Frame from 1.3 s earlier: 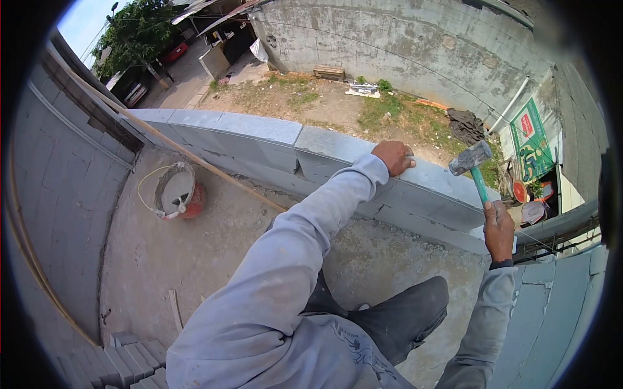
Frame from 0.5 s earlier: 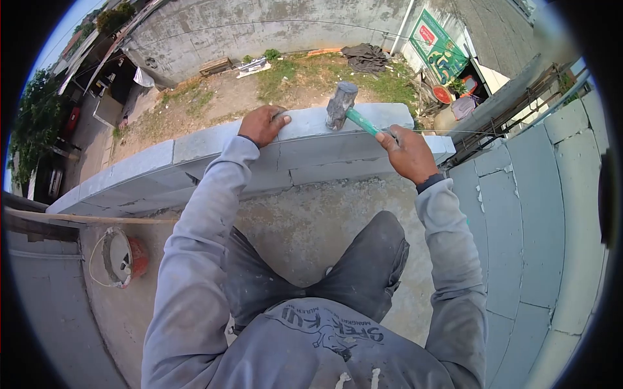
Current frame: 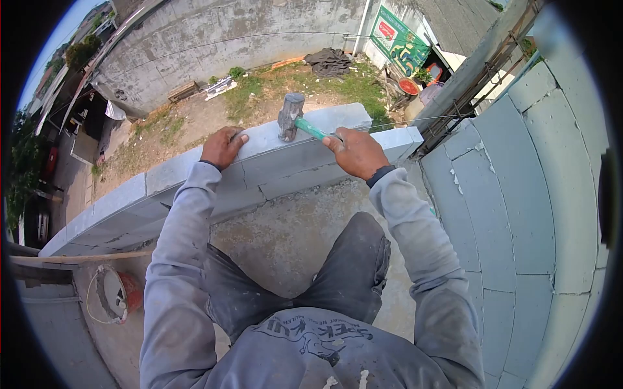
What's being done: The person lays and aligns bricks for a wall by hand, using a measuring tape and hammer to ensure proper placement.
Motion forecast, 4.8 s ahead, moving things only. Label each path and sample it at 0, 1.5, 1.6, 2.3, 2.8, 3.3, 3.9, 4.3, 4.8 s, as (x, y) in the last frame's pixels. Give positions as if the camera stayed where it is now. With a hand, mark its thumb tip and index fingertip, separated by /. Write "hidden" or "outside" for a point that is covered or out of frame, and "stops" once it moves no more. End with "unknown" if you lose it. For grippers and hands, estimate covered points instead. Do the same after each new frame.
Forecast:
green-handled mallet: (304, 124) (346, 117) (367, 119) (341, 107) (314, 120) (324, 109) (386, 194) (381, 242) (380, 260)
left hand: (245, 137)/(241, 132) (244, 137)/(241, 131) (245, 137)/(241, 132) (244, 135)/(240, 131) (242, 133)/(238, 127) (243, 133)/(240, 127) (242, 135)/(238, 131) (244, 139)/(239, 132) (179, 183)/(168, 174)
right hand: (327, 140)/(340, 142) (363, 148)/(366, 157) (370, 141)/(369, 152) (341, 112)/(350, 119) (318, 126)/(329, 126) (330, 116)/(340, 120) (390, 198)/(391, 212) (382, 247)/(382, 259) (381, 223)/(386, 226)

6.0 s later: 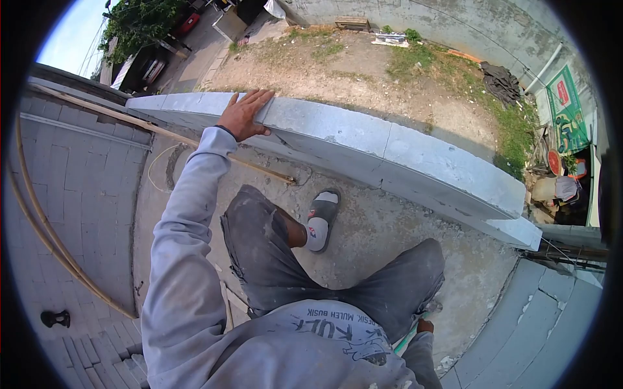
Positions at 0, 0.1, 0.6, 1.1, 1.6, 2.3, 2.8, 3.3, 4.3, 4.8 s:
green-handled mallet: (414, 329) (413, 329) (413, 330) (415, 332) (417, 325) (420, 299) (425, 310) stops
left hand: (265, 133)/(273, 91) (266, 134)/(274, 92) (266, 134)/(273, 93) (253, 137)/(240, 110) (242, 160)/(235, 143) (243, 156)/(239, 144) (220, 193)/(213, 177) (196, 235)/(193, 222) (247, 229)/(250, 217) (147, 274)/(155, 275)
right hand: (418, 318)/(420, 323) (416, 320)/(420, 323) (421, 312)/(425, 316) (424, 313)/(427, 317) (433, 298)/(436, 304) (429, 303)/(430, 309) (451, 282)/(451, 287) (444, 251)/(445, 256) (421, 257)/(423, 265) (339, 241)/(352, 257)

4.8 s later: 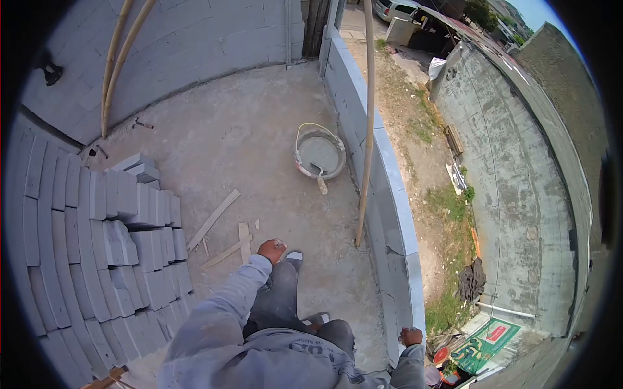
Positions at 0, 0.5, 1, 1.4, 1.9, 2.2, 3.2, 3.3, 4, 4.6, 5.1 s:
left hand: (285, 247)/(281, 246) (226, 263)/(224, 265) (251, 313)/(249, 318) (231, 326)/(235, 328) (246, 342)/(252, 342) (227, 341)/(235, 340) (289, 330)/(297, 327) (289, 337)/(295, 332) (277, 383)/(280, 380) outside outside
right hand: (402, 331)/(399, 336) (391, 265)/(394, 271) (378, 231)/(380, 236) (333, 223)/(339, 226) (255, 209)/(264, 206) (220, 233)/(231, 229) (167, 256)/(168, 250) (169, 265)/(171, 259) (185, 295)/(187, 290) (143, 312)/(146, 315) (176, 353)/(180, 351)

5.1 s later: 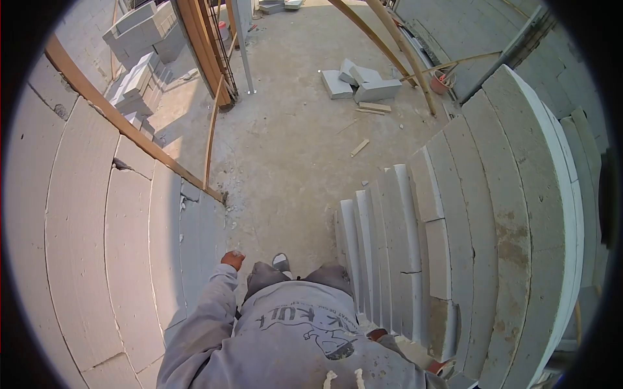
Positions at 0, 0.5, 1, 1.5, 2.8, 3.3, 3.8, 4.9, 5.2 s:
left hand: (243, 256)/(240, 256) (237, 190)/(237, 194) (224, 145)/(221, 151) (233, 96)/(230, 102) (173, 145)/(176, 153) (221, 158)/(223, 165) (175, 133)/(181, 140) (198, 137)/(205, 143) (228, 143)/(235, 147)
right hand: (362, 333)/(362, 334) (348, 236)/(351, 236) (328, 99)/(331, 104) (344, 147)/(345, 146) (230, 56)/(232, 56) (219, 72)/(217, 73) (137, 114)/(139, 115) (143, 150)/(145, 149) (158, 147)/(161, 150)

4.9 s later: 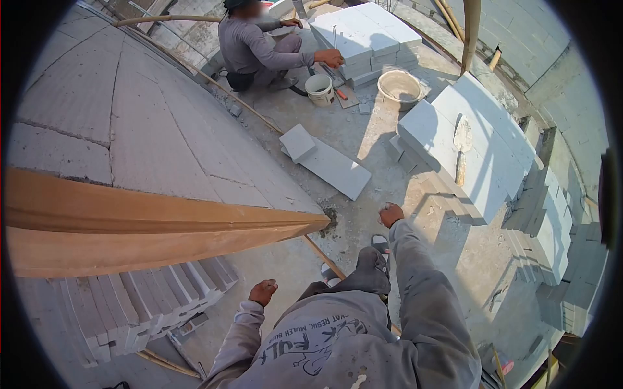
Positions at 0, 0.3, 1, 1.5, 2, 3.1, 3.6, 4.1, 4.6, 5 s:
left hand: (275, 285)/(274, 283) (253, 295)/(253, 294) (302, 305)/(302, 304) (318, 320)/(321, 320) (309, 347)/(314, 346) outside/(299, 388) outside outside outside outside
right hand: (381, 211)/(381, 213) (360, 233)/(362, 231) (382, 199)/(386, 200) (356, 223)/(358, 223) (328, 244)/(331, 243) (229, 301)/(229, 299) (180, 357)/(181, 356) (179, 346)/(179, 344) (179, 383)/(178, 383) outside

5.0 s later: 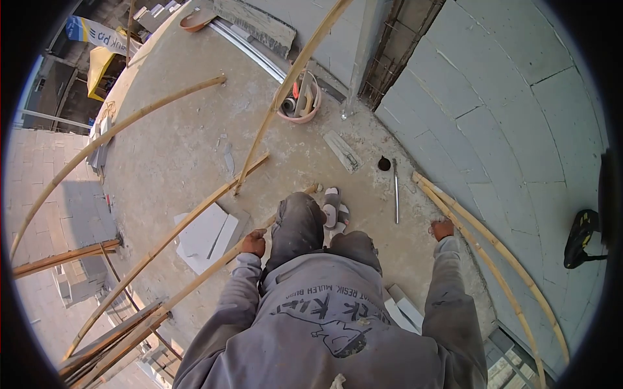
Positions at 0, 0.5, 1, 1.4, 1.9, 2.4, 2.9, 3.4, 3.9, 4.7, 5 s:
handsaw with bright orange handle: (296, 88) (296, 88) (296, 88) (296, 88) (296, 88) (308, 77) (267, 90) (257, 84) stops
plastering float: (308, 99) (308, 99) (308, 99) (308, 99) (308, 99) (308, 99) (288, 105) (286, 92) stops
left hand: (262, 239)/(264, 233) (251, 186)/(252, 187) (216, 142)/(219, 144) (225, 137)/(228, 140) (224, 148)/(227, 151) (249, 115)/(251, 119) (249, 98)/(253, 104) (258, 116)/(261, 123) (253, 135)/(257, 139) (250, 135)/(255, 141) (247, 134)/(252, 140)
right hand: (431, 223)/(431, 224) (398, 218)/(397, 219) (337, 119)/(341, 123) (255, 56)/(260, 60) (306, 77)/(314, 77) (320, 60)/(317, 67) (289, 77)/(288, 83) (298, 91)/(298, 90) (301, 98)/(303, 102) (307, 104)/(307, 105) (308, 107)/(310, 106)

